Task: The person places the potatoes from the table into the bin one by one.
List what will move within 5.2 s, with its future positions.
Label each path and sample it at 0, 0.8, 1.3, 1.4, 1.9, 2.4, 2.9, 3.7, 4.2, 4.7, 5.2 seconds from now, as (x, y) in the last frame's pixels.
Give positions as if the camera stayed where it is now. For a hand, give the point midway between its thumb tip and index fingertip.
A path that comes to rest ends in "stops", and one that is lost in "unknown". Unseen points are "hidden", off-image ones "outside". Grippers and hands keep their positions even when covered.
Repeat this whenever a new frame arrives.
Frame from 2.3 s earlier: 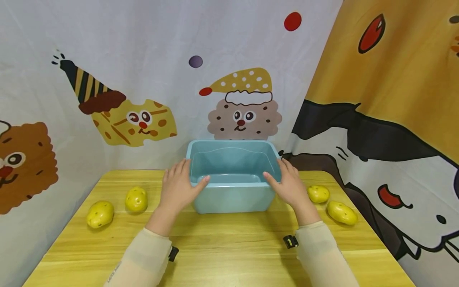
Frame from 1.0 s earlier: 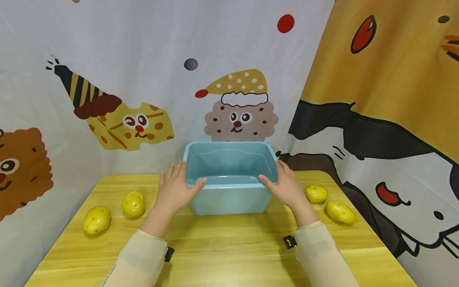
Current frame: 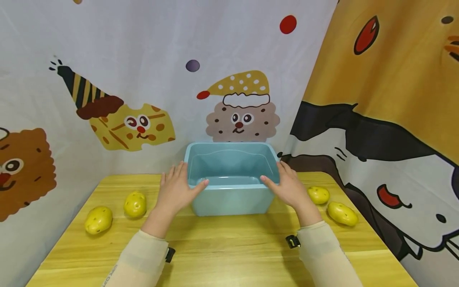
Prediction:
right hand: (272, 169) (276, 172) (281, 176) (283, 177) (290, 184) (302, 187) (314, 192) (328, 198) (332, 201) (333, 203) (337, 204)

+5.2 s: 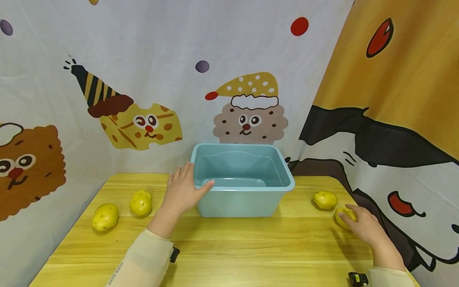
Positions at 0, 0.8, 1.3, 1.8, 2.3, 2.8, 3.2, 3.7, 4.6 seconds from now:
right hand: (346, 209) (347, 211) (344, 214) (343, 218) (342, 219) (341, 219) (340, 220) (340, 220) (340, 212)

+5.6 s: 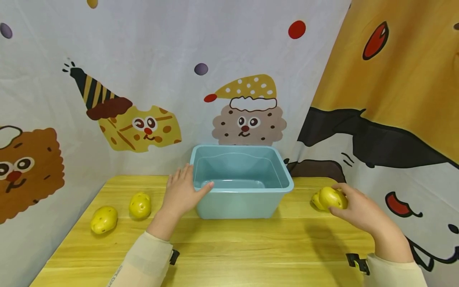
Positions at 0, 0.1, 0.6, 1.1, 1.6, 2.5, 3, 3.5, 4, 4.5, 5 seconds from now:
yellow oval potato: (334, 199) (332, 198) (323, 189) (314, 181) (304, 174) (287, 168) (281, 166) (276, 167) (273, 169) stops
right hand: (332, 199) (331, 197) (322, 189) (312, 181) (303, 174) (286, 169) (280, 166) (274, 166) (268, 167) stops

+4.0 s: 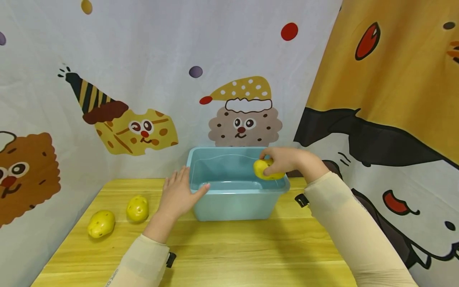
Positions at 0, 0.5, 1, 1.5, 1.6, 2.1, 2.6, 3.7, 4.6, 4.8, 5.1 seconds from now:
yellow oval potato: (268, 169) (269, 169) (270, 171) (270, 172) (269, 173) (259, 180) (249, 188) stops
right hand: (263, 167) (262, 167) (263, 170) (263, 171) (262, 172) (261, 172) (263, 171) (265, 175) (273, 178) (275, 179) (279, 180)

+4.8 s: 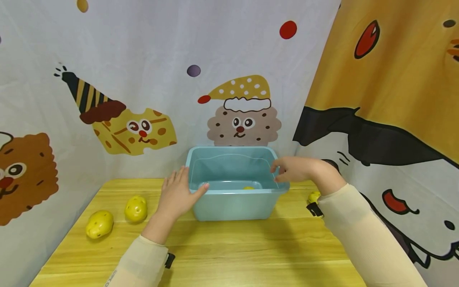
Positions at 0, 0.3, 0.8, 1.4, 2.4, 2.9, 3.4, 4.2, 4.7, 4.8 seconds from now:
right hand: (274, 180) (278, 180) (284, 183) (289, 187) (295, 195) (297, 198) (299, 200) (305, 201) (309, 201) (310, 200)

